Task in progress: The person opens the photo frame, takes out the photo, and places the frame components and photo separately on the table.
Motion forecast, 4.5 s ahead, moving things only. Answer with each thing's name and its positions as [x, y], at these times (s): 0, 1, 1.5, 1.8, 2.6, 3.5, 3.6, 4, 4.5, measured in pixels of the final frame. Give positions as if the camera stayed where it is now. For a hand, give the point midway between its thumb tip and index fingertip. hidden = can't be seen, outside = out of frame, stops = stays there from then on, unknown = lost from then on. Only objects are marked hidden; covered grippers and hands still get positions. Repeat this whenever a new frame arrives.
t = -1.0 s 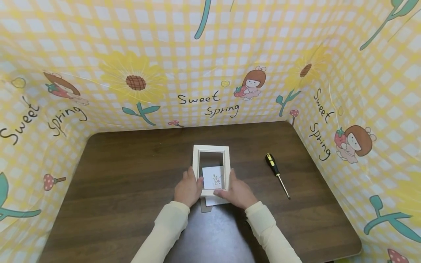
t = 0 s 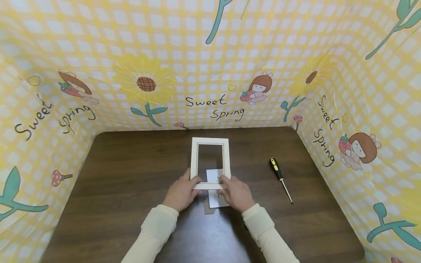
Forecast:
white picture frame: [210, 164] [195, 157] [191, 153] [190, 150] [187, 153] [190, 153] stops
left hand: [195, 186] [180, 180] [175, 174] [174, 171] [173, 171] [177, 173] [178, 173] [179, 170] [179, 169]
right hand: [212, 187] [200, 178] [196, 172] [194, 169] [193, 169] [197, 168] stops

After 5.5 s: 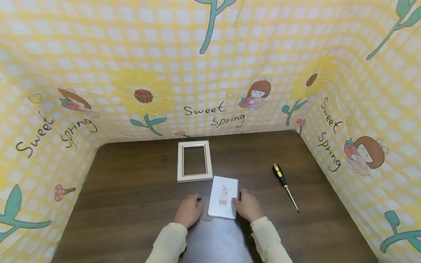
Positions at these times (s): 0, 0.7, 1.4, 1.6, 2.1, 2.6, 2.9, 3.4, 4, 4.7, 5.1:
clear plastic pane: [224, 197] [233, 210] [233, 208] [234, 204] [231, 196] [227, 190] [229, 179] [231, 169] [231, 164] [229, 160] [229, 159]
photo with plant illustration: [224, 197] [233, 210] stops
brown cardboard backing board: [207, 215] [224, 235] [222, 235] stops
left hand: [195, 198] [214, 214] [215, 213] [213, 208] [212, 204] [208, 200] [209, 194] [212, 186] [212, 181] [212, 177] [212, 177]
right hand: [230, 194] [238, 206] [239, 205] [240, 202] [237, 197] [233, 197] [234, 193] [235, 183] [236, 178] [235, 174] [235, 172]

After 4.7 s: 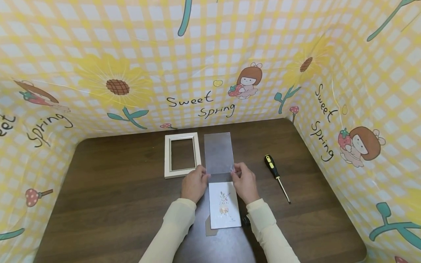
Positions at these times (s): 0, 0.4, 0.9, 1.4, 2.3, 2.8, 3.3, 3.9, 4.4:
left hand: [201, 172] [201, 172] [201, 172] [201, 172] [203, 171] [202, 170] [203, 170] [208, 169] [209, 169]
right hand: [225, 168] [225, 166] [225, 167] [225, 168] [226, 165] [226, 165] [225, 164] [229, 160] [229, 162]

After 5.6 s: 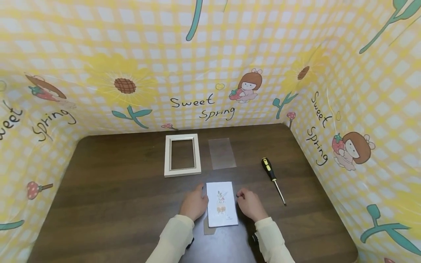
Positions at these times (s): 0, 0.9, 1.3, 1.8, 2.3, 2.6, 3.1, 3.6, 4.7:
photo with plant illustration: [222, 204] [229, 204] [228, 204] [227, 200] [219, 197] [214, 197] [207, 200] [196, 206] [184, 216]
left hand: [197, 188] [210, 197] [209, 197] [209, 196] [201, 193] [194, 191] [188, 191] [177, 197] [167, 211]
right hand: [231, 195] [233, 197] [232, 198] [232, 196] [226, 196] [220, 195] [210, 193] [201, 197] [188, 210]

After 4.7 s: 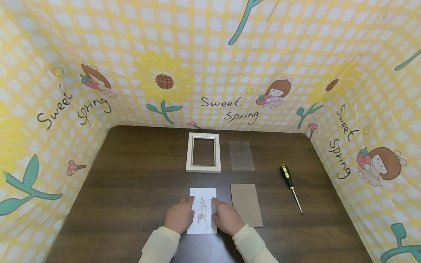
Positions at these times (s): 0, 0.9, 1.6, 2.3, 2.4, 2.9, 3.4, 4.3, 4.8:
left hand: [186, 204] [188, 214] [188, 213] stops
right hand: [206, 206] [207, 217] [207, 217] [206, 215] [207, 216] [207, 216] [227, 201] [233, 204] [233, 202]

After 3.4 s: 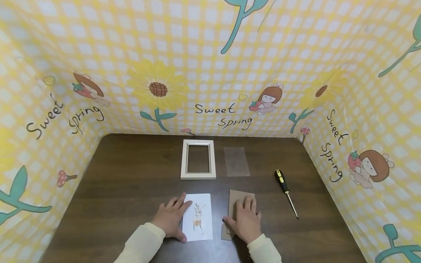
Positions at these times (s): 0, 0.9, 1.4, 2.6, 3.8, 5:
right hand: [223, 208] [229, 210] [229, 209] [232, 214] [230, 213] [204, 203]

